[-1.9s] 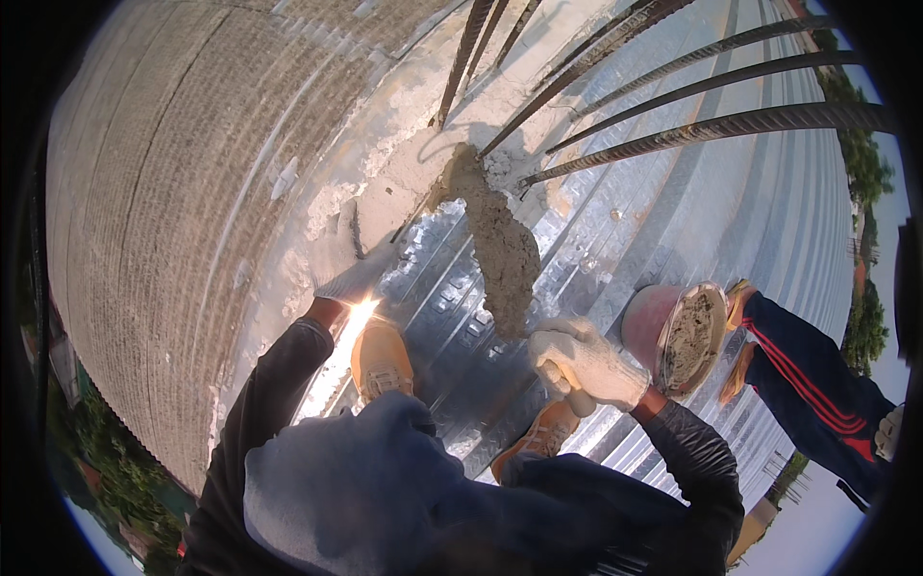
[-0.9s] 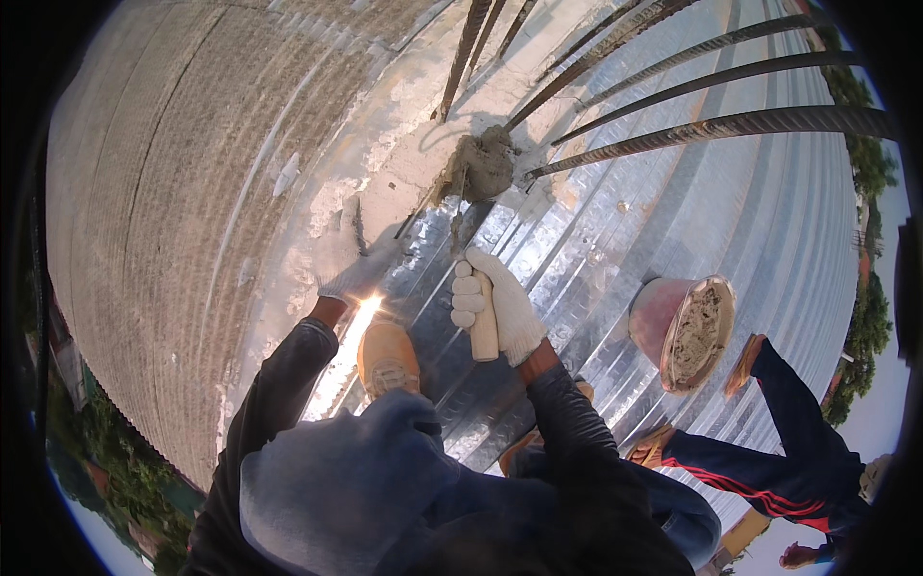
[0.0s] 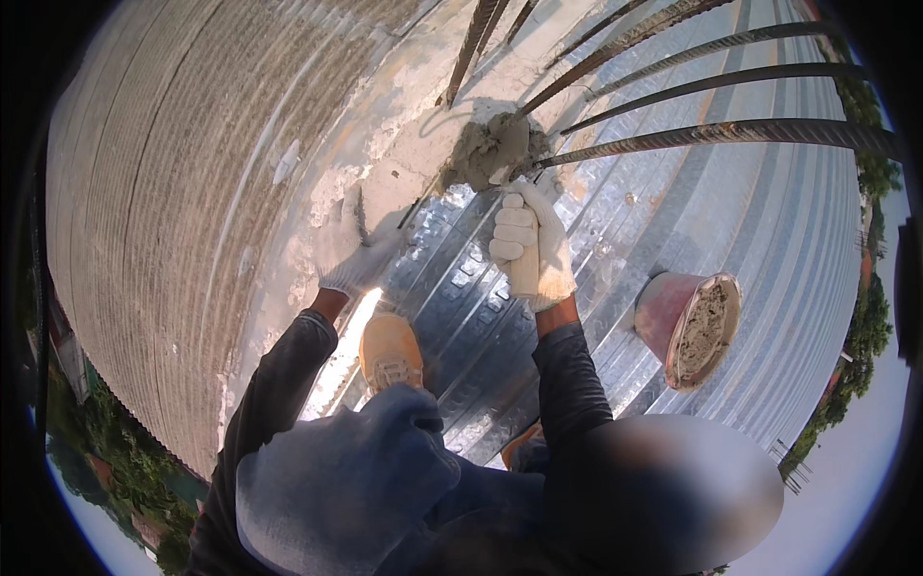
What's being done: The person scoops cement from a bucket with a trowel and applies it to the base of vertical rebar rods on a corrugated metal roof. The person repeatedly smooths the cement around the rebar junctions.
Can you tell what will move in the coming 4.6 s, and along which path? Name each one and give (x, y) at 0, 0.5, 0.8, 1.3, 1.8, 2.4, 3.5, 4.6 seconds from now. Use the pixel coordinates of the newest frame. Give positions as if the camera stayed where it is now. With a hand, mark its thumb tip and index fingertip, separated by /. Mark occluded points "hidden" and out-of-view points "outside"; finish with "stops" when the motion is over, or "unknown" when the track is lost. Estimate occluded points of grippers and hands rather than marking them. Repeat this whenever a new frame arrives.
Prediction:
pointed trowel with wooden handle: (509, 180) (493, 206) (526, 186) (484, 205) (486, 190) (507, 177) (594, 143) (631, 220)
left hand: (404, 235)/(351, 191) (397, 237)/(349, 190) (399, 234)/(350, 186) (397, 238)/(350, 192) (397, 237)/(351, 190) (397, 238)/(349, 191) (395, 234)/(351, 188) (379, 211)/(362, 200)
right hand: (530, 183)/(522, 198) (506, 215)/(486, 233) (541, 195)/(526, 207) (502, 217)/(493, 227) (501, 197)/(487, 215) (523, 195)/(501, 209) (614, 205)/(625, 191) (630, 286)/(640, 264)

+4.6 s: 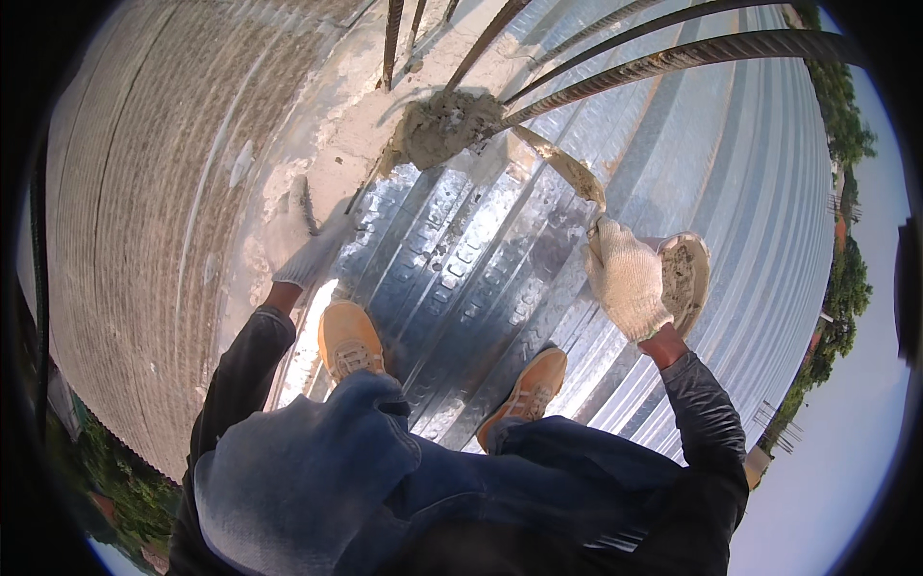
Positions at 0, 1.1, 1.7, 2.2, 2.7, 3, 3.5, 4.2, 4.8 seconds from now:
pointed trowel with wooden handle: (584, 184) (513, 193) (491, 237) (497, 213) (492, 205) (519, 230) (488, 248) (362, 198) (396, 174)
left hand: (327, 199)/(311, 190) (332, 242)/(339, 226) (349, 220)/(300, 183) (350, 225)/(300, 185) (353, 228)/(304, 187) (351, 222)/(302, 181) (353, 218)/(301, 180) (322, 205)/(299, 178) (324, 203)/(301, 177)
right hand: (588, 252)/(597, 228) (533, 212)/(522, 237) (496, 271)/(505, 285) (508, 240)/(523, 258) (504, 232)/(529, 250) (537, 254)/(545, 280) (508, 273)/(524, 296) (359, 218)/(344, 245) (388, 207)/(375, 239)

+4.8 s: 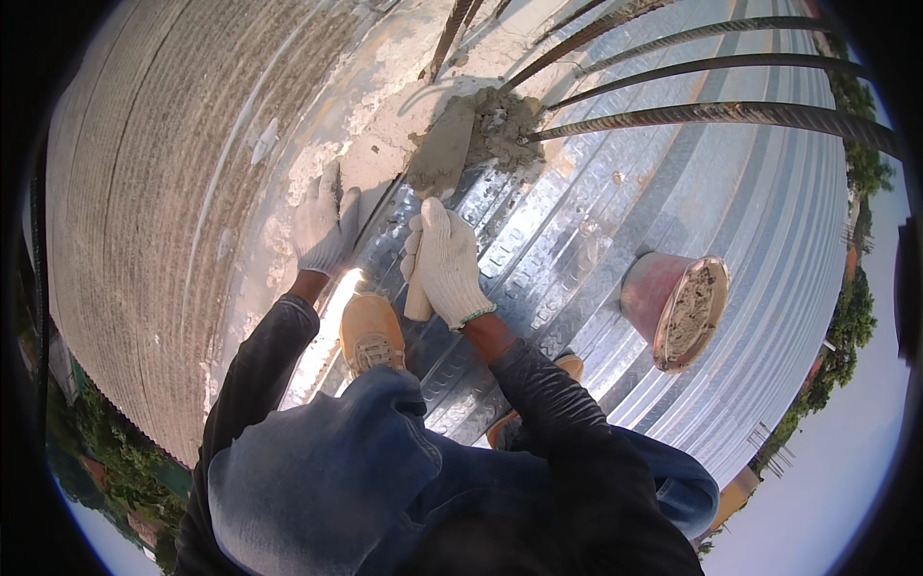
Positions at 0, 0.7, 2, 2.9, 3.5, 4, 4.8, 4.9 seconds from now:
pointed trowel with wooden handle: (436, 170) (390, 194) (423, 170) (390, 204) (401, 181) (423, 177) (617, 265) (690, 290)
left hand: (355, 192)/(333, 163) (354, 192)/(334, 162) (352, 198)/(330, 167) (360, 217)/(346, 183) (352, 196)/(333, 166) (355, 196)/(335, 166) (342, 211)/(334, 193) (340, 214)/(338, 202)
right hand: (426, 203)/(409, 234) (378, 226)/(389, 248) (407, 197)/(387, 213) (379, 235)/(368, 257) (409, 220)/(399, 243) (406, 219)/(422, 231) (647, 317)/(659, 312) (703, 342)/(716, 345)

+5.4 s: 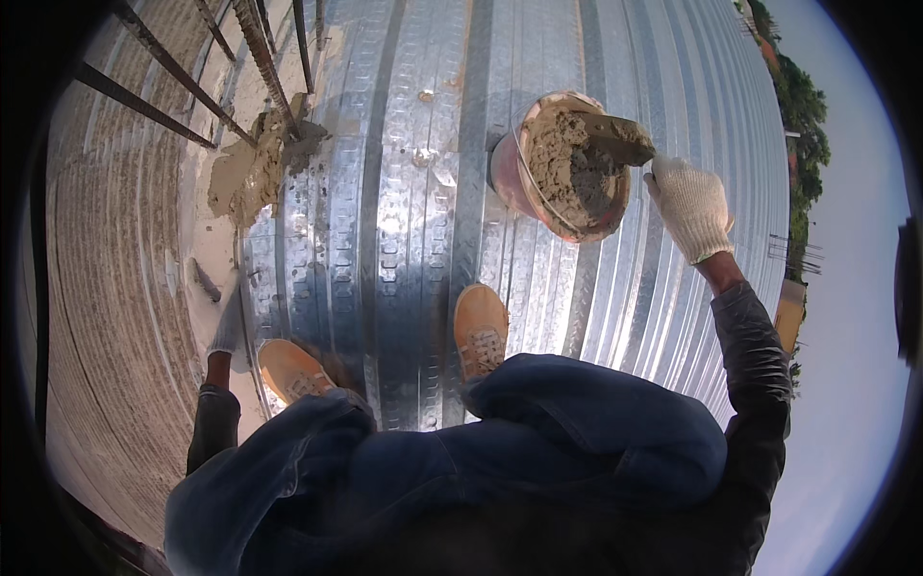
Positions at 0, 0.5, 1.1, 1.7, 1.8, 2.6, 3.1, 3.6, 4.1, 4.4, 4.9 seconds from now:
pointed trowel with wooden handle: (623, 143) (585, 194) (587, 85) (603, 164) (579, 200) (593, 197) (578, 175) (474, 138) (433, 66) (371, 36) (391, 54)
right hand: (652, 181)/(666, 178) (618, 213)/(636, 229) (636, 114)/(625, 90) (629, 206)/(655, 222) (617, 218)/(641, 237) (616, 227)/(627, 253) (607, 207)/(615, 233) (517, 167)/(544, 197) (474, 89)/(505, 109) (416, 64)/(444, 59) (421, 83)/(446, 86)

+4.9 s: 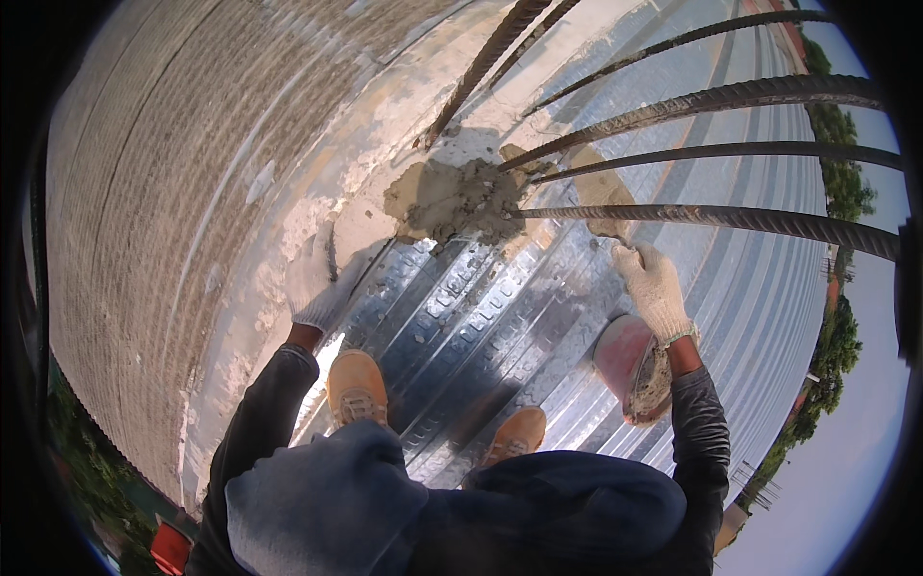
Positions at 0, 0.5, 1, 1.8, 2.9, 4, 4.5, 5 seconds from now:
pointed trowel with wooden handle: (607, 209) (538, 335) (488, 260) (465, 201) (459, 196) (445, 221) (513, 298) (717, 388)
left hand: (359, 258)/(324, 222) (352, 255)/(319, 221) (355, 256)/(321, 222) (356, 257)/(324, 228) (357, 257)/(327, 224) (351, 260)/(321, 226) (352, 254)/(320, 216) (342, 246)/(313, 212)
right hand: (614, 252)/(622, 262) (555, 395)/(534, 400) (449, 292)/(433, 289) (476, 179)/(465, 183) (470, 175)/(457, 178) (454, 201)/(442, 204) (470, 369)/(474, 358) (706, 424)/(712, 429)

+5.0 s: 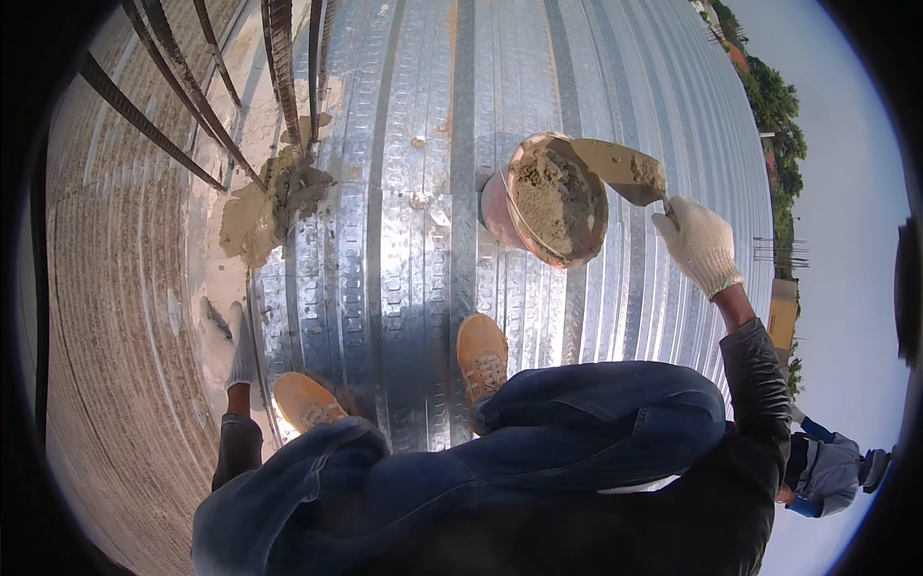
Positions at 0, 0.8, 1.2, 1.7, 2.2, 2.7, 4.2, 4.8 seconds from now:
pointed trowel with wooden handle: (639, 177) (589, 230) (516, 176) (415, 103) (354, 136) (352, 193) (348, 219) (393, 74)
right hand: (655, 219)/(669, 220) (613, 248)/(615, 270) (546, 205)/(545, 230) (414, 125)/(413, 144) (374, 136)/(381, 170) (361, 227)/(381, 246) (368, 255)/(390, 263) (417, 93)/(434, 98)

